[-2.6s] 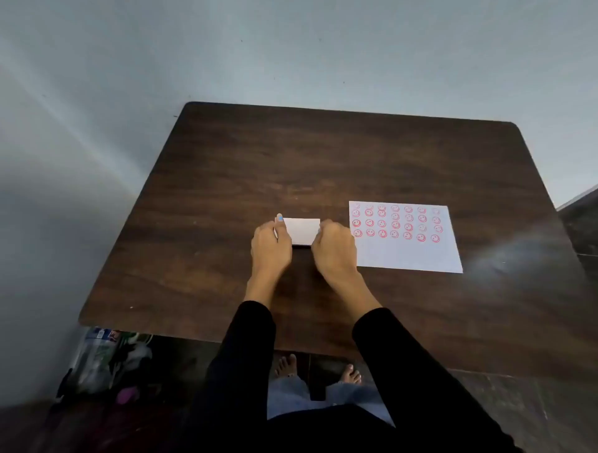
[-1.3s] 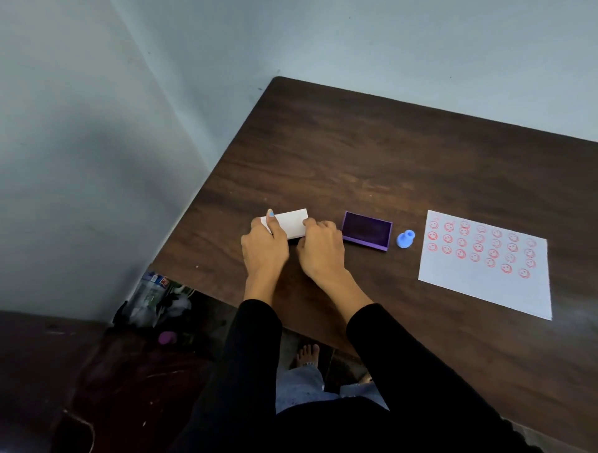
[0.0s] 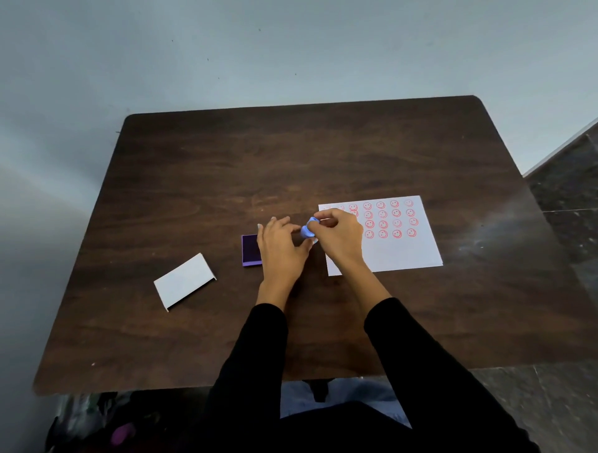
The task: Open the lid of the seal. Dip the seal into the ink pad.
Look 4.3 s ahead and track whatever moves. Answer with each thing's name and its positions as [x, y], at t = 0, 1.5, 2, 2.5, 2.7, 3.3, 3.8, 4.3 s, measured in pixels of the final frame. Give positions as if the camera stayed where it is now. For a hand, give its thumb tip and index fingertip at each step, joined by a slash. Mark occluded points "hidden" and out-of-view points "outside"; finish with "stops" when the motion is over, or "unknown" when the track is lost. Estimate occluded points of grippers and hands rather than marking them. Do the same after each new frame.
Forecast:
small blue seal stamp: [311, 225] [320, 191] [298, 203] [278, 223] [261, 236] [257, 245] stops
round blue seal cap: [306, 233] [318, 257] stops
left hand: [309, 236]/[299, 225] [325, 254]/[307, 229] [292, 261]/[233, 233] [290, 261]/[231, 240] [285, 265]/[236, 238] [267, 261]/[234, 237] stops
right hand: [310, 222]/[313, 219] [324, 192]/[320, 189] [301, 197]/[295, 197] [280, 220]/[287, 212] [261, 235]/[264, 223] [256, 247]/[259, 232] stops

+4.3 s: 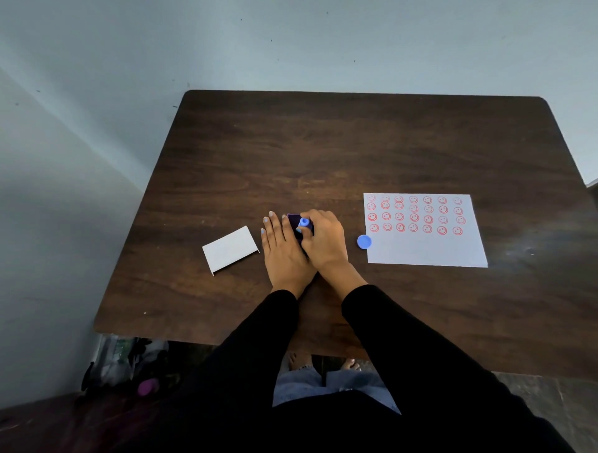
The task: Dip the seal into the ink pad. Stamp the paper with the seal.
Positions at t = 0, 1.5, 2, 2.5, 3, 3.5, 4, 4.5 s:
small blue seal stamp: [304, 224] [304, 224] [304, 224] [339, 196] [436, 221] [461, 226] [486, 230] [496, 234]
left hand: [308, 239]/[280, 216] [309, 238]/[280, 213] [309, 239]/[280, 213] [350, 251]/[328, 218] [371, 252]/[352, 231] [361, 238]/[360, 204] [369, 240]/[356, 195] [374, 252]/[366, 193]
right hand: [303, 227]/[303, 217] [303, 224]/[306, 216] [303, 223]/[307, 216] [336, 195]/[342, 193] [442, 215]/[439, 219] [468, 218]/[459, 227] [494, 223]/[484, 230] [507, 229]/[496, 231]

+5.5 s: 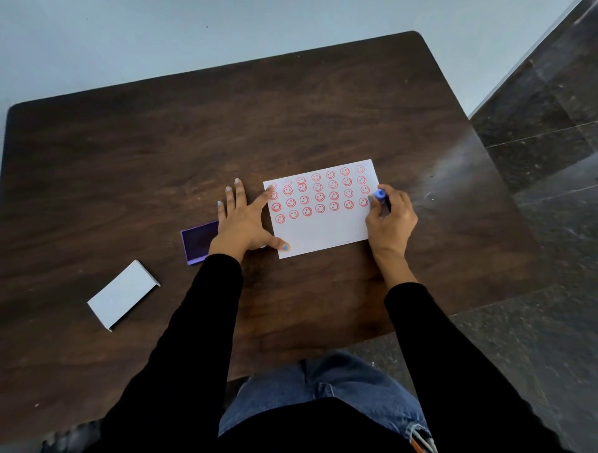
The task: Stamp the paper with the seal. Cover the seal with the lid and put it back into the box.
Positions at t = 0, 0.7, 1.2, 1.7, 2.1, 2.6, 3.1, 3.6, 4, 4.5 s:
small blue seal stamp: [379, 196] [380, 195] [379, 195] [447, 184] [445, 179] [355, 165] [236, 209] [234, 215] stops
round blue seal cap: [263, 242] [263, 242] [263, 242] [263, 242] [263, 242] [246, 227] [224, 228] [224, 227] [228, 225] [234, 221]
left hand: [286, 242]/[266, 184] [287, 242]/[265, 184] [286, 242]/[265, 183] [266, 251]/[251, 216] [265, 251]/[251, 229] [253, 228]/[245, 220] [234, 223]/[226, 212] [231, 224]/[220, 213] [233, 223]/[223, 212] [243, 222]/[231, 210]
right hand: [372, 197]/[381, 189] [371, 196]/[381, 190] [369, 195]/[380, 188] [442, 174]/[440, 180] [441, 169]/[438, 173] [349, 157]/[353, 159] [231, 207]/[234, 202] [229, 216]/[233, 205] [235, 215]/[233, 210] [236, 214]/[239, 211]

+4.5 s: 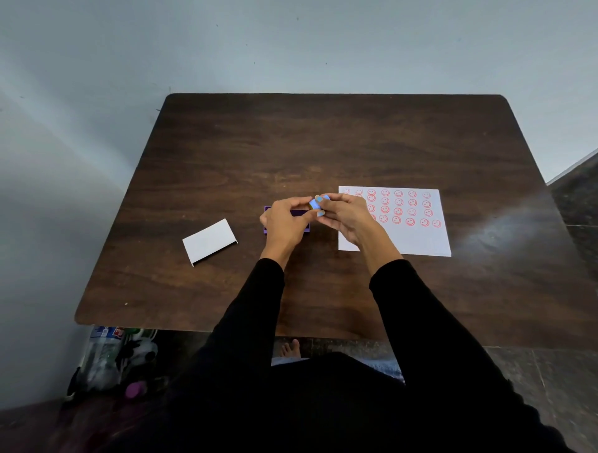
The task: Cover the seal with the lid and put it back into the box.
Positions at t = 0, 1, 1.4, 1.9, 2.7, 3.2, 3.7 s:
white ink pad lid: [209, 241] [209, 241] [217, 230] [286, 211] [287, 220] stops
small blue seal stamp: [320, 201] [326, 215] stops
round blue seal cap: [314, 205] [326, 221] stops
left hand: [320, 208]/[312, 197] [187, 219]/[169, 234] [191, 226]/[181, 231] [266, 225]/[255, 201] [267, 233]/[257, 208] [268, 231]/[259, 209] [269, 227]/[254, 206]
right hand: [316, 201]/[318, 199] [239, 235]/[239, 206] [236, 240]/[236, 211] [298, 223]/[305, 203] [306, 231]/[308, 219] [322, 219]/[327, 198] [336, 224]/[351, 199]

